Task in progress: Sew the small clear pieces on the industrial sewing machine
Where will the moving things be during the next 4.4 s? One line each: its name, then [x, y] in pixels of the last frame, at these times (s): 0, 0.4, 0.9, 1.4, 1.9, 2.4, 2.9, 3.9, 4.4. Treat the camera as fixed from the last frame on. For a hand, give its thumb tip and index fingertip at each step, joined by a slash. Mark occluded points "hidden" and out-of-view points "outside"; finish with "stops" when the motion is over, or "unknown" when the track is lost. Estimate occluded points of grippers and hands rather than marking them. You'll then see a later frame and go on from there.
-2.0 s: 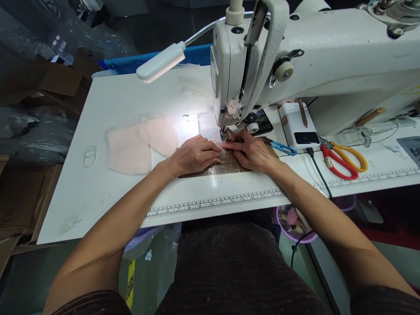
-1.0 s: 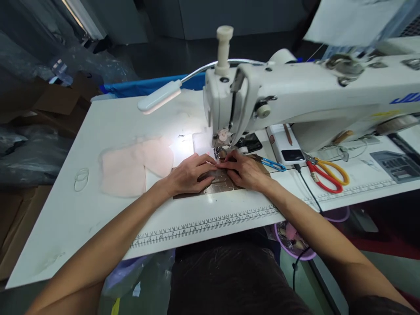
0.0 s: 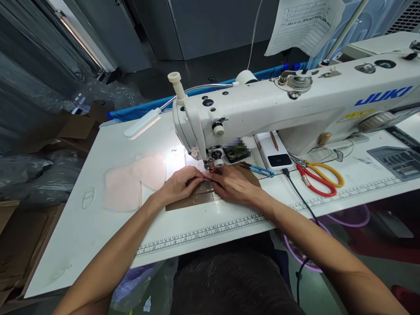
left hand: [202, 180]/[204, 180] [205, 183]/[207, 181] [203, 183]/[205, 186] [203, 185]/[206, 184] [204, 184]/[204, 185] [204, 184]/[206, 183] [204, 186]/[206, 187] [205, 192]/[207, 183] [204, 190]/[205, 177]
right hand: [213, 185]/[204, 179] [208, 182]/[208, 183] [217, 176]/[210, 178] [221, 172]/[214, 177] [226, 168]/[218, 171] [218, 176]/[209, 172] [219, 176]/[209, 174] [216, 179]/[208, 174] [215, 180]/[207, 175]

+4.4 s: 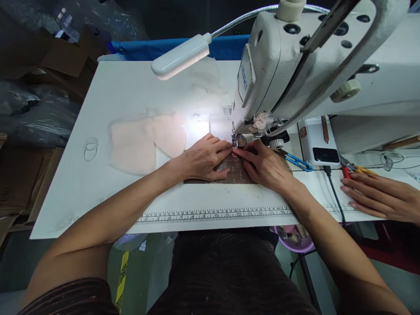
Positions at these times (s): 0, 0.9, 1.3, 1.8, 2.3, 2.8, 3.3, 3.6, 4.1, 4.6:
small translucent mesh piece: [228, 144] [225, 138] [216, 125] hidden hidden hidden hidden hidden hidden hidden
small translucent mesh piece: hidden hidden hidden hidden [122, 138] [127, 147] [217, 210] [233, 165] [239, 168] [233, 164]
left hand: [228, 169]/[231, 154] [229, 168]/[232, 145] [221, 127]/[221, 121] [202, 112]/[205, 93] [123, 133]/[127, 129] [123, 134]/[124, 132] [230, 200]/[234, 196] [198, 132]/[201, 128] [201, 93]/[199, 97] [215, 140]/[216, 141]
right hand: [243, 160]/[231, 152] [247, 156]/[246, 147] [254, 163]/[247, 149] [253, 166]/[248, 152] [250, 165]/[246, 152] [251, 168]/[245, 156] [232, 218]/[216, 191] [244, 167]/[243, 165] [244, 157]/[244, 162] [247, 164]/[248, 157]

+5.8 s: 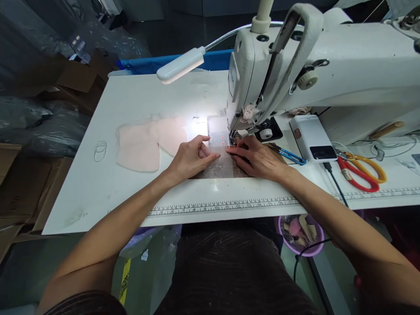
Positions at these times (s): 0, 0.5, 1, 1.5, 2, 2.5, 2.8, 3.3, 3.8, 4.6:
left hand: [217, 157]/[213, 143] [215, 156]/[213, 145] [217, 157]/[213, 145] [222, 155]/[221, 154] [227, 151]/[230, 144] [225, 154]/[232, 143] [226, 154]/[233, 143] [229, 154]/[229, 153] [226, 157]/[229, 154] [226, 167]/[227, 166]
right hand: [235, 158]/[226, 152] [241, 162]/[229, 160] [241, 168]/[228, 167] [241, 170]/[228, 171] [240, 160]/[230, 157] [239, 161]/[228, 158] [241, 161]/[228, 158] [241, 162]/[228, 158] [239, 159]/[228, 153] [246, 150]/[238, 151]

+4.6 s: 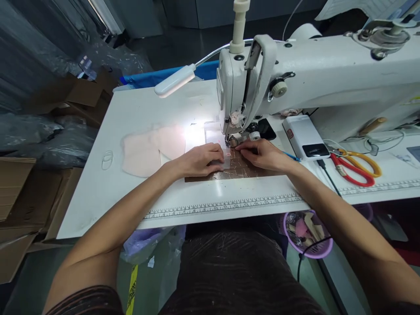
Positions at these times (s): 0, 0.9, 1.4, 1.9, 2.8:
left hand: [223, 169]/[224, 168] [225, 165]/[225, 165] [224, 171]/[224, 170] [224, 177]/[224, 170] [223, 173]/[226, 156]
right hand: [242, 152]/[234, 153] [239, 156]/[228, 152] [239, 157]/[228, 153] [237, 161]/[227, 156] [236, 160]/[225, 153]

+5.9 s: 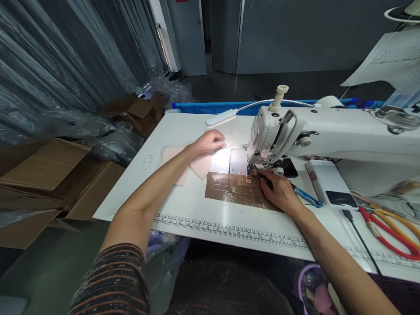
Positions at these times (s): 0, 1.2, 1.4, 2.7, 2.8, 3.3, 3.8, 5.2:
small translucent mesh piece: hidden [173, 159] [172, 159] [250, 199] [252, 190] [249, 188] [234, 187] [234, 186]
right hand: [262, 181]/[256, 173] [261, 183]/[257, 175] [261, 182]/[258, 175] [265, 208]/[255, 203] [265, 192]/[261, 190] [254, 189]/[259, 188] [252, 193]/[243, 187] [257, 199]/[245, 197]

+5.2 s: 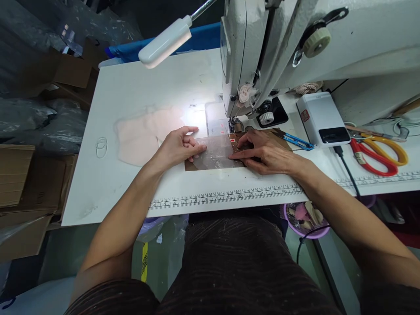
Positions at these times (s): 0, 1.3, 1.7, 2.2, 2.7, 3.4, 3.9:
small translucent mesh piece: [215, 151] [221, 149] [222, 152] [223, 154] [225, 150] [226, 139] [225, 137]
left hand: [207, 149]/[200, 132] [226, 142]/[228, 129] [228, 142]/[228, 130] [228, 143]/[227, 142] [228, 151]/[228, 142] [228, 152]/[227, 154] [226, 151]/[228, 147]
right hand: [243, 161]/[229, 161] [240, 151]/[228, 149] [240, 152]/[228, 148] [240, 152]/[228, 148] [239, 151]/[227, 141] stops

